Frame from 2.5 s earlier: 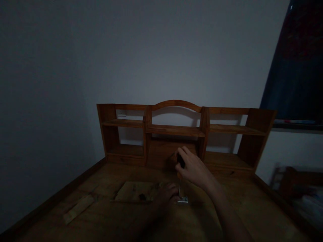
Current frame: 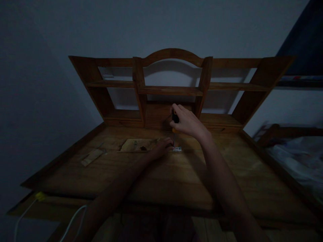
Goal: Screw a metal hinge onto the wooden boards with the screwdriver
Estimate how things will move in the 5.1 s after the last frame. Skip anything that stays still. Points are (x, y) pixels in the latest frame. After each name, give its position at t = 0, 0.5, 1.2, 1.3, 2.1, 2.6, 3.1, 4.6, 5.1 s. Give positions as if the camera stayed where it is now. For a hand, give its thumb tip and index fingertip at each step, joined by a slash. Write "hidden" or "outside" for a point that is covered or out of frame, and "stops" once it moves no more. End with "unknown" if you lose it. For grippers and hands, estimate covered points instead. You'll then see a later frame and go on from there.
yellow and black screwdriver: (175, 128) (174, 128) (176, 127) (176, 128) (174, 128) (191, 117) (211, 112) (251, 112) (259, 113)
left hand: (174, 148)/(173, 148) (176, 148)/(172, 148) (171, 152)/(172, 139) (170, 151)/(172, 139) (170, 151)/(172, 141) (174, 148)/(178, 147) (174, 148)/(178, 148) (174, 144)/(172, 146) unknown
right hand: (174, 122)/(172, 115) (173, 121)/(172, 114) (176, 120)/(175, 116) (175, 120)/(175, 115) (173, 120)/(170, 115) (193, 106)/(190, 99) (214, 102)/(212, 95) (265, 99)/(267, 93) (272, 100)/(275, 93)

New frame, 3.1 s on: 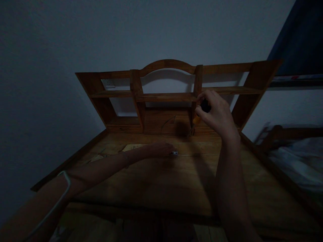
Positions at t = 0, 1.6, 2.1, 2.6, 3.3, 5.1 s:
yellow and black screwdriver: (198, 118) (234, 117) (241, 117) (234, 120) (233, 121) (152, 155)
metal hinge: (175, 153) (175, 153) (175, 153) (175, 153) (175, 155) (141, 154)
right hand: (200, 108)/(198, 102) (248, 104)/(249, 98) (255, 104)/(257, 98) (242, 104)/(242, 99) (240, 104)/(240, 99) (143, 162)/(142, 142)

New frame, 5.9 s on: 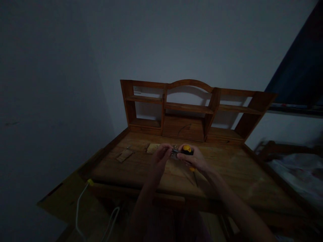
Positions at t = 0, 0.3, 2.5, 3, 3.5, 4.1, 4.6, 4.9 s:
yellow and black screwdriver: (190, 161) (192, 161) (130, 152) (135, 156) stops
metal hinge: (174, 153) (175, 152) hidden (128, 150) stops
long wooden board: (179, 151) (179, 151) (179, 151) (179, 151) (176, 152) (181, 148) (199, 144) (202, 142)
left hand: (171, 150)/(172, 149) (164, 149)/(164, 148) (108, 157)/(108, 155) (133, 161)/(133, 156) (180, 155)/(181, 146) (192, 154)/(195, 143) (212, 150)/(215, 134) (215, 148)/(218, 131)
right hand: (178, 156)/(179, 153) (180, 156)/(181, 153) (120, 163)/(119, 160) (185, 168)/(179, 160) (248, 181)/(244, 180) (253, 180)/(247, 184) (249, 180)/(244, 183) (246, 179)/(242, 182)

